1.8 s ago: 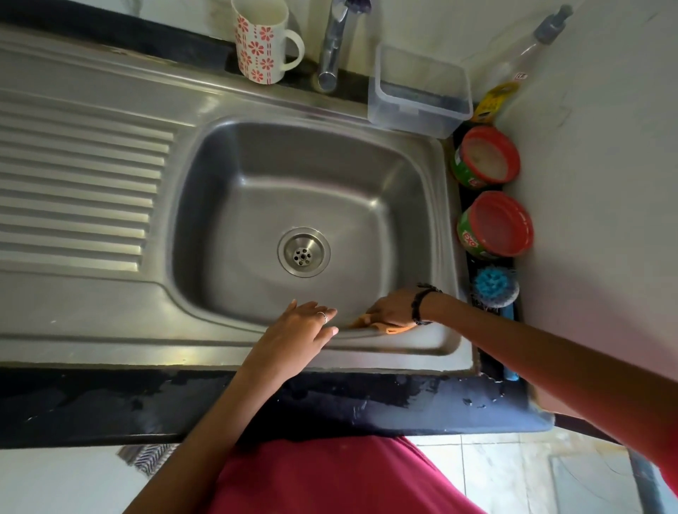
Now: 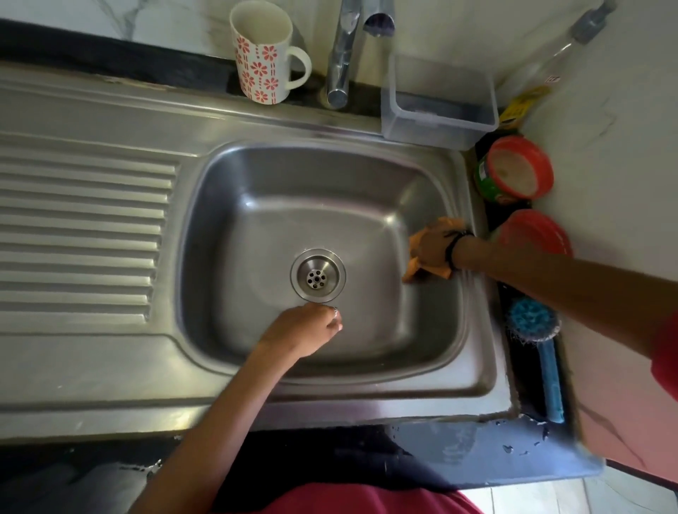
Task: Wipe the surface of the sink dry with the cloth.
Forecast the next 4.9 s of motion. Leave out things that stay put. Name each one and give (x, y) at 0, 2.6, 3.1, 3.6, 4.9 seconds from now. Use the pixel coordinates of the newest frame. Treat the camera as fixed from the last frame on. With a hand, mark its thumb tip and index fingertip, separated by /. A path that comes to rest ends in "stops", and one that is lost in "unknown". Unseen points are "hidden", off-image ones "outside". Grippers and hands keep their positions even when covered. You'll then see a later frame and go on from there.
orange cloth: (430, 252) (270, 310) (252, 227) (395, 237) (326, 279)
left hand: (339, 319)/(339, 318) (208, 231)/(226, 220) (211, 251)/(216, 242) (233, 273)/(242, 248) (229, 282)/(234, 259)
right hand: (424, 267)/(425, 266) (248, 293)/(253, 293) (242, 240)/(245, 221) (383, 251)/(389, 237) (325, 288)/(329, 277)

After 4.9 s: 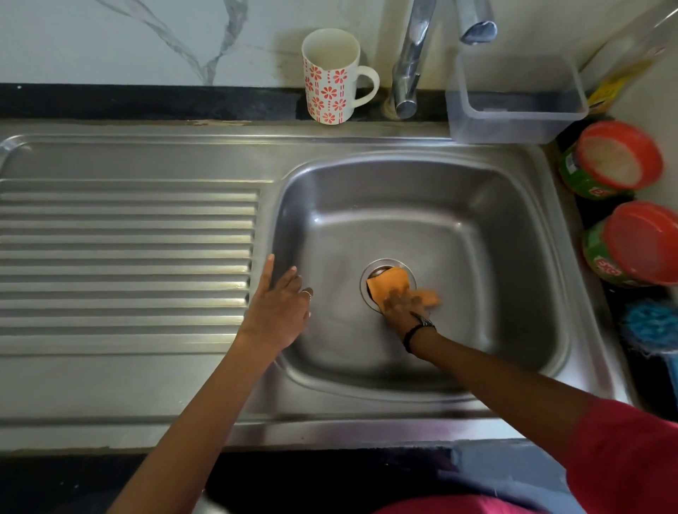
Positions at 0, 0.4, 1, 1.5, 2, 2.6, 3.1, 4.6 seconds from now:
orange cloth: (396, 289) (386, 306) (370, 334) (461, 325) (392, 365) (321, 349) (441, 274) (509, 82)
left hand: (313, 299)/(314, 276) (303, 306)/(304, 294) (316, 324)/(317, 309) (321, 343)/(323, 324) (299, 347)/(308, 319) (285, 320)/(308, 284) (354, 233)/(375, 199) (464, 143)/(490, 87)

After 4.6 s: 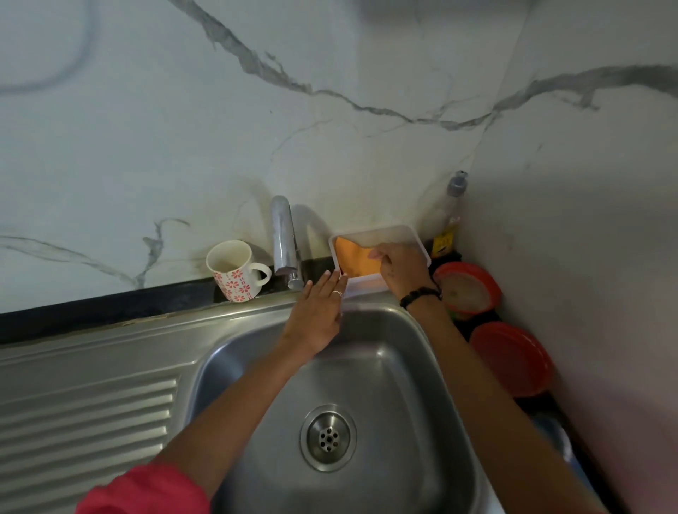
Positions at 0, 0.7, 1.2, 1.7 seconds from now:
orange cloth: (358, 259) (382, 280) stops
blue dish brush: (561, 447) (552, 446) (566, 418) (507, 350)
left hand: (338, 307)/(345, 266) (470, 440)/(479, 401) (468, 414)/(476, 367) (458, 414)/(473, 367)
right hand: (388, 258)/(371, 255) (598, 511)/(607, 479) (605, 494)/(615, 464) (539, 391)/(535, 359)

